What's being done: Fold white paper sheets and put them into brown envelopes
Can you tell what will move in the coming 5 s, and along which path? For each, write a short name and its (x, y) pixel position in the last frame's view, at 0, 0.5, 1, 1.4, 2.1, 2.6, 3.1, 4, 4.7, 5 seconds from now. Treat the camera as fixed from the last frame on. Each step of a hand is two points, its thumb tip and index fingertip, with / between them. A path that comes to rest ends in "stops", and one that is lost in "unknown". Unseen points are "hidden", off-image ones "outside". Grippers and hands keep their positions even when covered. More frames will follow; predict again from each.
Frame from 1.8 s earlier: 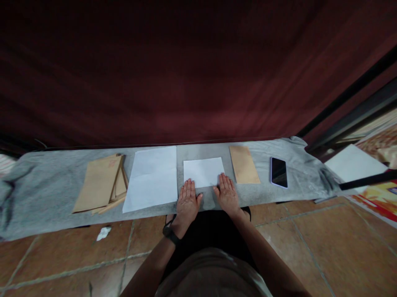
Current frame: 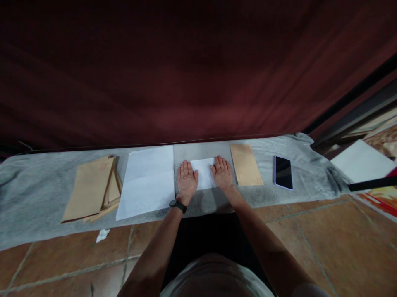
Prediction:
left hand: (196, 172)/(188, 163) (210, 194)/(209, 181) (207, 198)/(205, 184) (209, 186)/(208, 175) (204, 197)/(208, 199) (211, 198)/(204, 183) (201, 202)/(191, 187) (197, 180)/(192, 169) (203, 177)/(201, 166) (196, 176)/(191, 165)

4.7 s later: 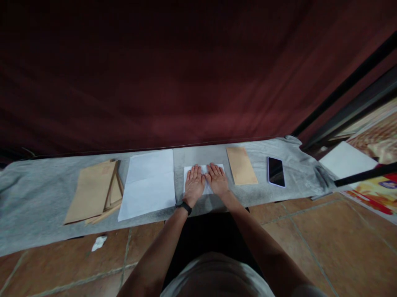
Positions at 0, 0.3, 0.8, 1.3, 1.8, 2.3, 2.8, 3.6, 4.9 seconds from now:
left hand: (202, 177)/(200, 168) (196, 177)/(191, 167) (204, 190)/(204, 178) (197, 197)/(190, 185) (205, 208)/(204, 193) (209, 213)/(204, 194) (209, 214)/(204, 195) (208, 189)/(206, 177) (196, 178)/(188, 169)
right hand: (207, 175)/(208, 167) (212, 173)/(216, 164) (207, 188)/(207, 177) (215, 189)/(222, 178) (210, 205)/(213, 191) (213, 203)/(216, 190) (215, 200)/(215, 188) (212, 192)/(211, 181) (216, 174)/(221, 166)

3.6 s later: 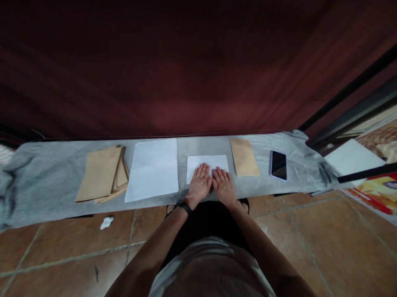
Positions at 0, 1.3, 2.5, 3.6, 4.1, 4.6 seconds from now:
folded white paper sheet: (208, 169) (209, 169) (210, 157) (209, 171) stops
left hand: (210, 178)/(209, 167) (199, 167)/(191, 158) (195, 174)/(190, 163) (222, 174)/(223, 166) (205, 164)/(201, 155) (209, 197)/(210, 184)
right hand: (214, 181)/(213, 171) (218, 165)/(224, 156) (227, 159)/(225, 162) (221, 194)/(213, 185) stops

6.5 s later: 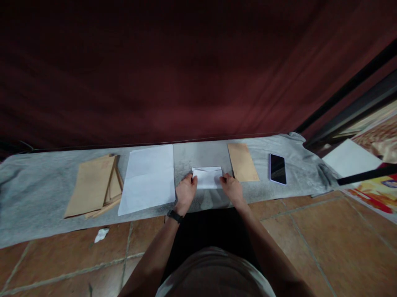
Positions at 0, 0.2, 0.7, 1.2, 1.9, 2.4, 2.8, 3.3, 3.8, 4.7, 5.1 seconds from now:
left hand: (195, 178)/(193, 181) (195, 177)/(192, 179) (195, 176)/(192, 177) (195, 175)/(192, 176) (195, 175)/(192, 176) (204, 184)/(204, 177) (211, 203)/(207, 186) (212, 205)/(208, 187) (212, 205)/(207, 187) (201, 201)/(199, 186) (219, 189)/(219, 176)
right hand: (222, 179)/(223, 180) (222, 178)/(224, 179) (221, 176)/(224, 177) (212, 184)/(213, 174) (208, 188)/(208, 177) (209, 188)/(208, 177) (209, 187)/(208, 176) (212, 186)/(212, 175) (216, 186)/(215, 174) (216, 196)/(217, 184) (219, 197)/(217, 185)

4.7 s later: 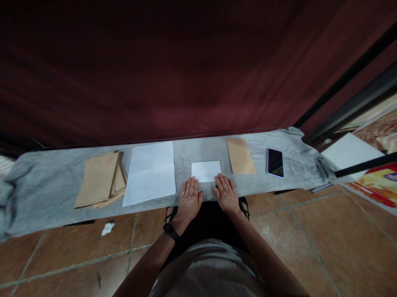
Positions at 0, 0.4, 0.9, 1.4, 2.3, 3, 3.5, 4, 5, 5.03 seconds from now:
left hand: (200, 194)/(198, 180) (217, 181)/(217, 169) (207, 177)/(204, 165) (204, 177)/(203, 166) (207, 174)/(205, 164) (203, 173)/(196, 163) (204, 174)/(196, 163) (204, 174)/(197, 163) (202, 192)/(204, 181) (202, 192)/(204, 181)
right hand: (215, 189)/(215, 178) (217, 190)/(216, 179) (216, 188)/(216, 177) (205, 174)/(205, 167) (211, 173)/(212, 163) (210, 172)/(214, 162) (206, 186)/(209, 175) (214, 191)/(217, 179) (203, 189)/(203, 178) (203, 189)/(203, 177)

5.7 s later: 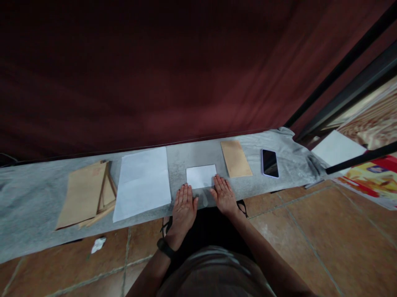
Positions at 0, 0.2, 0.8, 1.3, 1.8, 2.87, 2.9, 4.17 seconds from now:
left hand: (196, 199)/(191, 186) (201, 190)/(199, 177) (198, 182)/(191, 171) (200, 184)/(189, 171) (194, 183)/(188, 172) (215, 182)/(214, 172) (214, 182)/(213, 172) (201, 183)/(194, 171)
right hand: (211, 190)/(213, 178) (205, 184)/(205, 174) (208, 179)/(210, 168) (206, 184)/(207, 173) (216, 184)/(216, 173) (212, 195)/(213, 183) (211, 194)/(213, 183) (208, 193)/(212, 181)

